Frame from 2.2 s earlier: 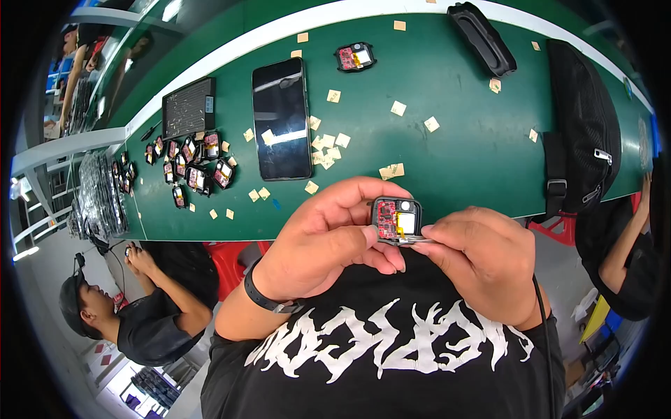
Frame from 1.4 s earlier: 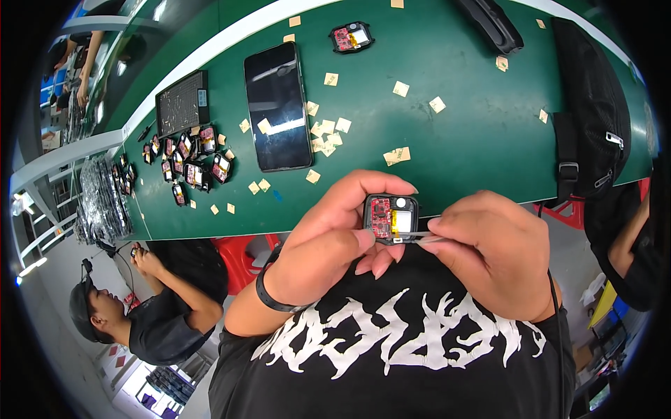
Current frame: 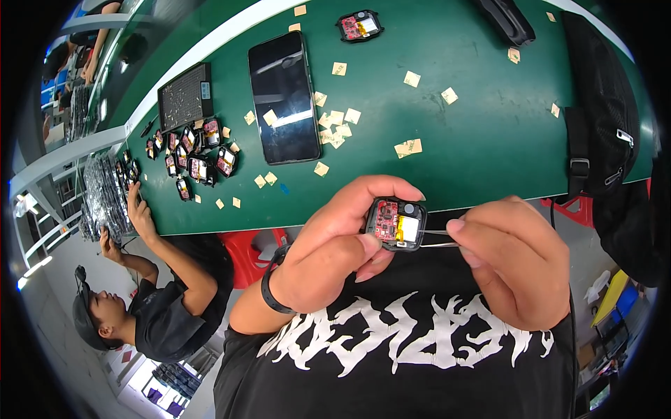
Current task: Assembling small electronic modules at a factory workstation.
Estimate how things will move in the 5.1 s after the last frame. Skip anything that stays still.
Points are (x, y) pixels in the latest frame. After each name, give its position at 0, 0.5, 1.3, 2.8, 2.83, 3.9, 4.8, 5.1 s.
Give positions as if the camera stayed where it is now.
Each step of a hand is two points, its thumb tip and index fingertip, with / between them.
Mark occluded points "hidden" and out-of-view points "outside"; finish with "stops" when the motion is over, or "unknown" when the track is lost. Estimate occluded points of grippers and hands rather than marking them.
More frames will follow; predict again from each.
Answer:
black module with red circuit board: (396, 223) (397, 227) (395, 228) (392, 234) (392, 235) (393, 251) (388, 250) (387, 252)
metal tweezers: (449, 239) (431, 245) (426, 244) (414, 253) (415, 253) (419, 272) (416, 274) (413, 275)
left hand: (369, 244)/(411, 190) (373, 252)/(407, 197) (369, 255)/(405, 195) (370, 258)/(405, 206) (371, 259)/(405, 207) (358, 277)/(401, 214) (365, 289)/(393, 222) (356, 281)/(399, 217)
right hand: (458, 253)/(457, 232) (453, 263)/(444, 243) (442, 256)/(443, 251) (433, 256)/(429, 258) (433, 256)/(429, 259) (428, 288)/(424, 287) stops

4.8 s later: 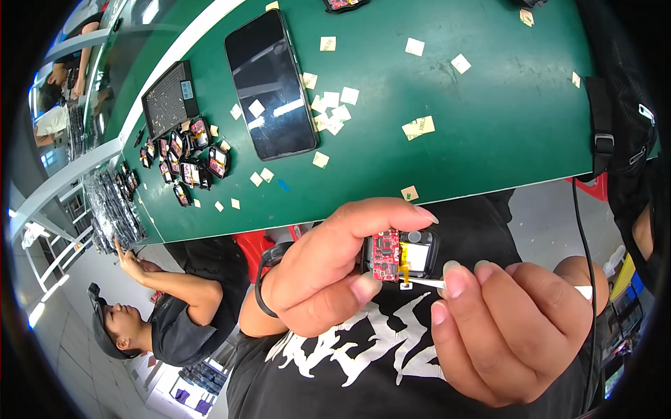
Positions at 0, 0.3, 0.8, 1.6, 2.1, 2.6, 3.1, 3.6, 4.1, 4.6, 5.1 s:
black module with red circuit board: (402, 256) (401, 258) (403, 257) (404, 260) (402, 257) (398, 261) (396, 262) (399, 281) (404, 255) (392, 245) (386, 243)
metal tweezers: (436, 283) (433, 283) (431, 282) (429, 281) (426, 278) (419, 285) (416, 286) (420, 303) (435, 281) (439, 263) (420, 273)
left hand: (378, 302)/(406, 220) (367, 293)/(413, 215) (379, 293)/(411, 220) (374, 292)/(420, 220) (377, 289)/(421, 215) (373, 281)/(409, 221) (357, 292)/(409, 216) (358, 317)/(417, 246) (387, 268)/(416, 220) (361, 260)/(394, 200) (347, 264)/(381, 193)
right hand: (457, 301)/(454, 304) (455, 297)/(451, 301) (451, 301)/(450, 306) (446, 306)/(444, 310) (456, 295)/(456, 299) (456, 300)/(460, 302) (445, 310)/(448, 302) (453, 318)/(452, 312) (461, 295)/(460, 299) (462, 277)/(464, 285) (444, 294)/(442, 300)

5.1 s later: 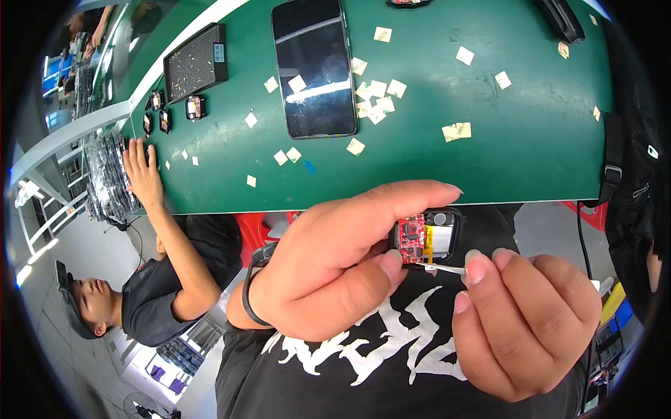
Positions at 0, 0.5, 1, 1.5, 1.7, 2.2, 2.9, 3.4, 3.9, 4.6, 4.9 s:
black module with red circuit board: (426, 238) (420, 234) (418, 234) (346, 232) (299, 233) (208, 230) (182, 228) (162, 232) (170, 243) (187, 251) (188, 253)
metal tweezers: (457, 270) (444, 273) (442, 274) (427, 269) (409, 268) (345, 266) (299, 258) (315, 251) (315, 264) stops
left hand: (387, 255)/(424, 188) (389, 251)/(425, 192) (392, 246)/(428, 190) (367, 243)/(410, 184) (345, 242)/(398, 181) (292, 232)/(342, 181) (271, 228)/(294, 188) (249, 236)/(275, 181) (268, 246)/(285, 187) (270, 252)/(289, 206) (272, 251)/(291, 208)
right hand: (477, 293)/(477, 298) (463, 298)/(465, 299) (458, 302)/(462, 300) (447, 299)/(443, 299) (430, 299)/(421, 298) (363, 294)/(345, 294) (320, 279)/(290, 277) (333, 258)/(299, 244) (346, 268)/(307, 259) (333, 281)/(304, 263) (343, 283)/(311, 261)

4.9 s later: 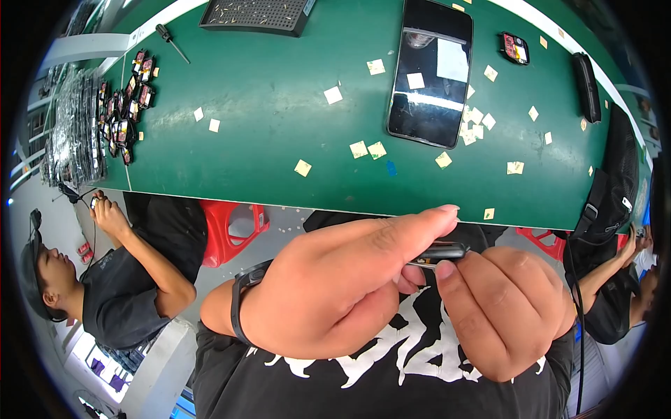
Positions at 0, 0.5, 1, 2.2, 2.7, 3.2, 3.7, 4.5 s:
black module with red circuit board: (435, 253) (428, 226) (457, 241) (215, 120) (206, 102) stops
metal tweezers: (430, 266) (502, 261) (516, 271) (537, 100) (516, 131) (493, 161) (496, 140) (519, 159)
bunch of modules with loose batteries: hidden hidden hidden hidden (639, 196) (639, 196) (624, 186) (637, 198)
left hand: (364, 254)/(438, 207) (414, 251)/(436, 188) (447, 248)/(474, 204) (209, 128)/(202, 115) (515, 217)/(518, 201) (491, 173)/(475, 178) (495, 161)/(472, 169) (510, 174)/(502, 169)
right hand: (453, 283)/(457, 261) (453, 274)/(470, 205) (463, 262)/(476, 214) (521, 101)/(537, 69) (529, 225)/(524, 191) (624, 187)/(634, 187) (606, 176)/(614, 163) (633, 189)/(629, 194)

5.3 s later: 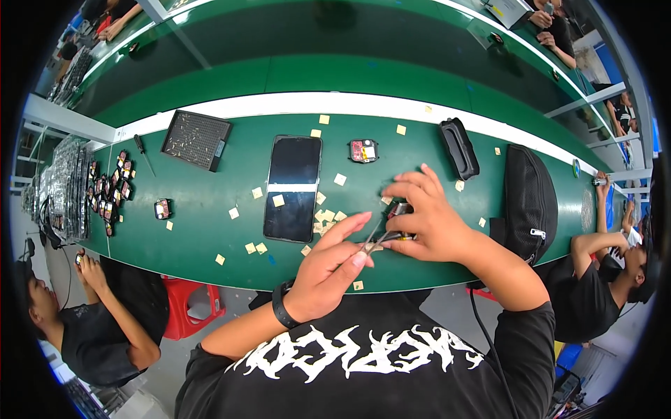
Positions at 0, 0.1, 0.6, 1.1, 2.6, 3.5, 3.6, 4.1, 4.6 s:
metal tweezers: (373, 241) (379, 238) (368, 212) (425, 268) (396, 276) (405, 284) (415, 289) (411, 285) (404, 289)
black module with red circuit board: hidden hidden (365, 214) (399, 254) (378, 251) (374, 263) stops
left hand: (361, 255)/(370, 262) (371, 252)/(383, 257) (354, 221)/(374, 219) (396, 274)/(413, 253) (367, 261)/(376, 234) (363, 269)/(377, 246) (364, 268)/(377, 243) (367, 268)/(376, 245) (371, 267)/(382, 244)
right hand: (394, 245)/(396, 231) (389, 242)/(392, 227) (523, 238)/(523, 222) (412, 286)/(422, 236) (391, 268)/(393, 265) (400, 277)/(407, 269) (410, 278)/(417, 267) (407, 281)/(416, 274) (393, 282)/(403, 276)

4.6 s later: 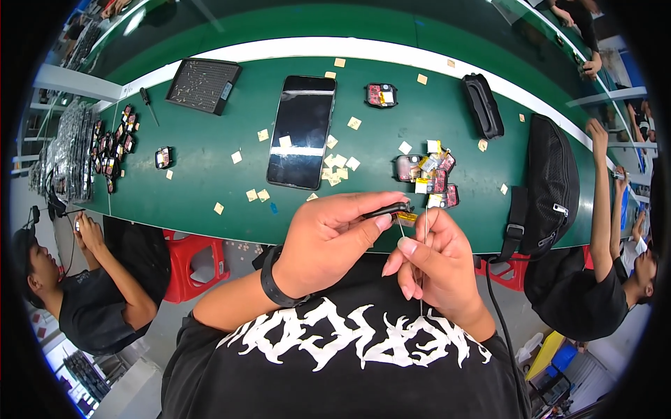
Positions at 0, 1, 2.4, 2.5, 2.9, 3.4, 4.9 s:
metal tweezers: (419, 249) (422, 250) (426, 240) (421, 239) (443, 215) (476, 210) (474, 220)
black module with red circuit board: (388, 211) (390, 214) (384, 215) (385, 215) (391, 223) (358, 206) (150, 175)
small square adhesive backing paper: hidden hidden (424, 236) (417, 233) (445, 206) (476, 199) (473, 210)
left hand: (384, 219)/(398, 194) (379, 223)/(394, 199) (378, 222)/(393, 199) (379, 224)/(392, 200) (375, 239)/(390, 211) (356, 217)/(363, 185) (139, 172)/(129, 163)
right hand: (408, 239)/(420, 234) (408, 233)/(424, 232) (398, 234)/(404, 219) (400, 229)/(405, 216) (398, 226)/(410, 217) (453, 208)/(468, 189) (434, 222)/(468, 186)

